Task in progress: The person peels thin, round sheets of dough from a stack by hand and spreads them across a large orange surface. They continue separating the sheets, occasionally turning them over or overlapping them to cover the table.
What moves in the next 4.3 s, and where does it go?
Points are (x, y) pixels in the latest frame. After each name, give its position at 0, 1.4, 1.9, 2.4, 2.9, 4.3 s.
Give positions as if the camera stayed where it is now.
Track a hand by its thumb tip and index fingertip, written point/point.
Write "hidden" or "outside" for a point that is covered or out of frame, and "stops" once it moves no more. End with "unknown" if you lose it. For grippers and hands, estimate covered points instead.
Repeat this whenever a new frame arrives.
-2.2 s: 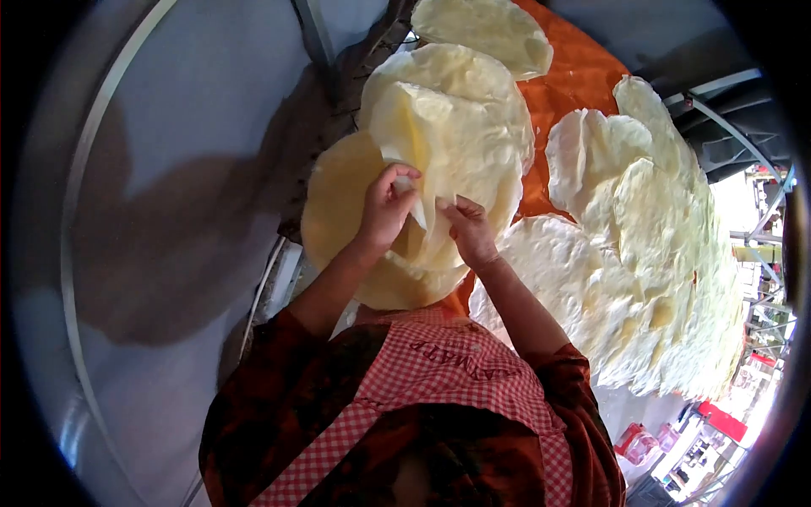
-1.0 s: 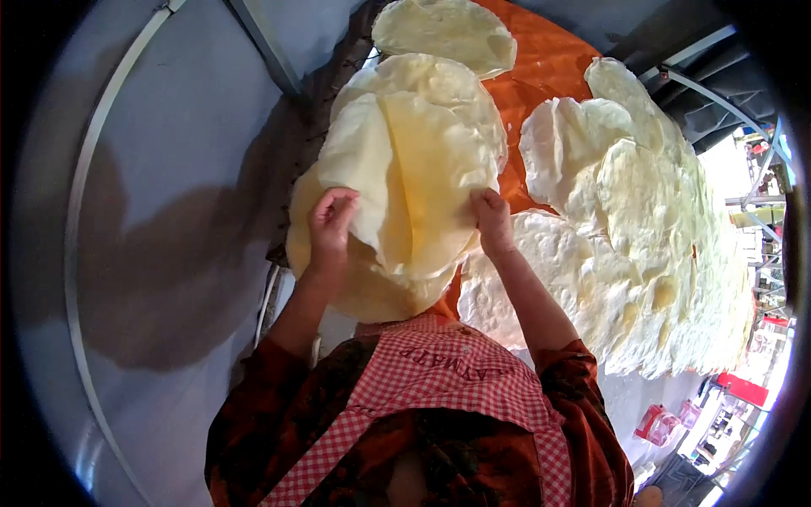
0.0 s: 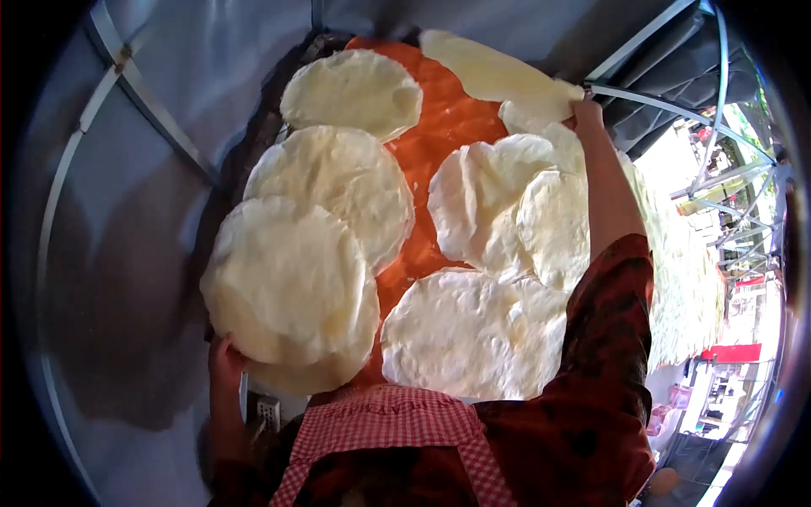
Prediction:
thin round dough sheet: (501, 74) (524, 116) (524, 116) hidden hidden hidden
thin round dough sheet: (281, 279) (428, 57) (412, 68) (412, 68) (412, 68) hidden
thin round dough sheet: (351, 94) (351, 94) (331, 93) (195, 72) (242, 276) (365, 123)
left hand: (229, 335)/(232, 321) (248, 351)/(253, 351) (250, 365)/(256, 367) (195, 317)/(216, 295) (225, 333)/(234, 310) (234, 340)/(225, 323)
right hand: (569, 99)/(567, 97) (470, 86)/(471, 80) (392, 102)/(398, 101) (231, 134)/(232, 122) (272, 326)/(267, 320) (443, 92)/(456, 82)

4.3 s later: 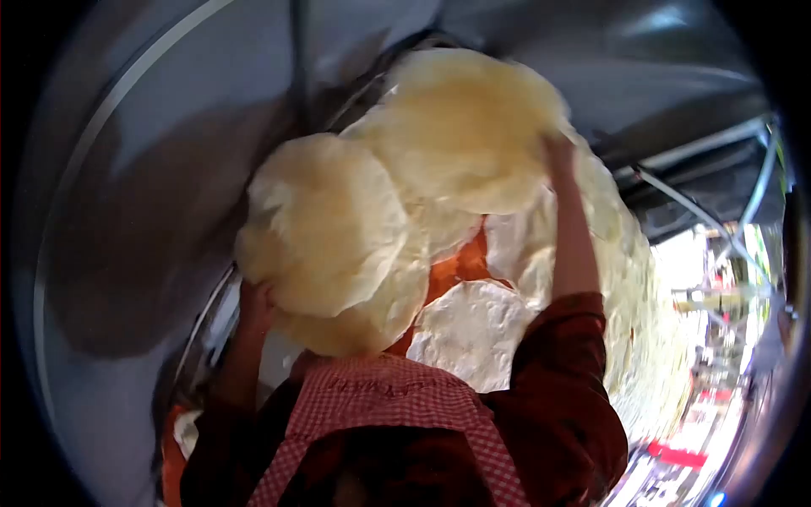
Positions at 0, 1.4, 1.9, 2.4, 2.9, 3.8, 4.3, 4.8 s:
thin round dough sheet: (466, 131) (515, 171) stops
thin round dough sheet: (323, 224) (467, 55) (438, 67) stops
thin round dough sheet: (437, 228) (437, 228) (401, 169) (329, 98) (323, 234) (357, 169) (418, 143) (418, 143)
thin round dough sheet: (367, 317) (367, 317) (367, 317) (367, 317) (367, 317) (367, 317) (355, 266) (346, 267)
left hand: (275, 277)/(268, 258) (281, 291)/(277, 277) (271, 296)/(252, 275) (270, 284)/(257, 255) (284, 283)/(292, 274) (265, 278)/(262, 261) (274, 299)/(260, 284) (280, 308)/(263, 287)
right hand: (542, 135)/(553, 131) (507, 68)/(497, 73) (458, 224)/(458, 225) (375, 175)/(377, 156) (308, 304)/(309, 287) (400, 188)/(396, 184) (427, 261)/(442, 264) (403, 273)/(406, 272)

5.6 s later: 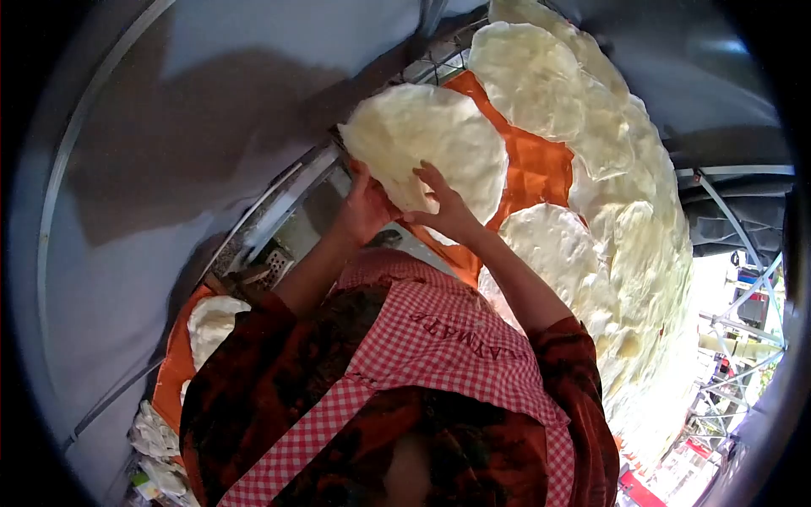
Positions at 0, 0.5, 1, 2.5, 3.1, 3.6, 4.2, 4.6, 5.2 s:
thin round dough sheet: (424, 152) (434, 148) (501, 108) (547, 180) stops
thin round dough sheet: hidden hidden (370, 149) (412, 58) (442, 136) (436, 122) stops
thin round dough sheet: (640, 247) (640, 247) (640, 247) (640, 247) (638, 240) (592, 270) (600, 279) (599, 284) (609, 299)
left hand: (362, 163)/(395, 159) (393, 173)/(402, 163) (319, 151)/(321, 143) (577, 76)/(588, 65) (539, 225)/(538, 220) (587, 256)/(588, 267) (587, 272)/(581, 287) (585, 284)/(584, 288) (565, 270)/(568, 265)
right hand: (409, 216)/(421, 166) (423, 195)/(423, 175) (560, 126)/(558, 121) (602, 296)/(604, 292) (670, 269)/(668, 264) (568, 332)/(581, 315) (570, 298)/(587, 287) (579, 296)/(587, 288) (623, 316)/(621, 317)

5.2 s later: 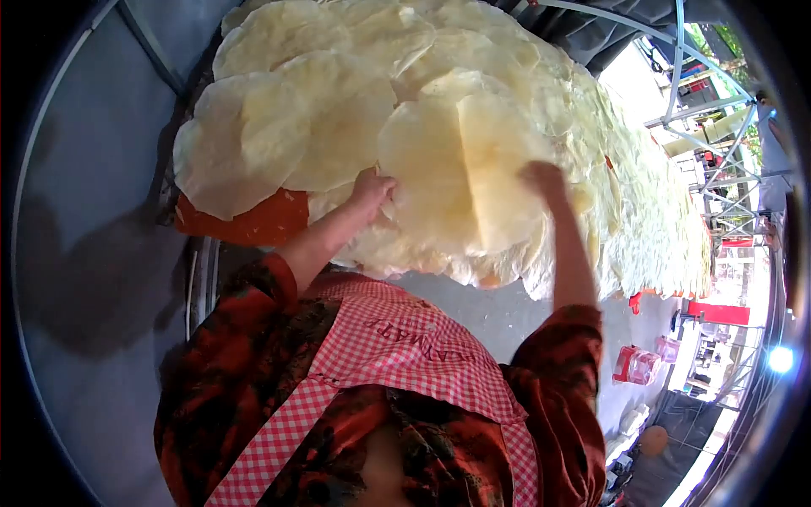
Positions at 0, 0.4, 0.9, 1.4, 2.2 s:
thin round dough sheet: (501, 171) (624, 134) hidden hidden hidden
thin round dough sheet: (424, 171) (444, 172) (428, 161) (217, 79) (251, 167)
left hand: (394, 181)/(396, 173) (390, 189)/(393, 178) (411, 185)/(417, 180) (241, 129)/(247, 123) (266, 258)/(274, 254)
right hand: (521, 177)/(522, 178) (636, 140)/(629, 136) (427, 224)/(432, 206) (328, 114)/(279, 86) (324, 213)/(307, 200)

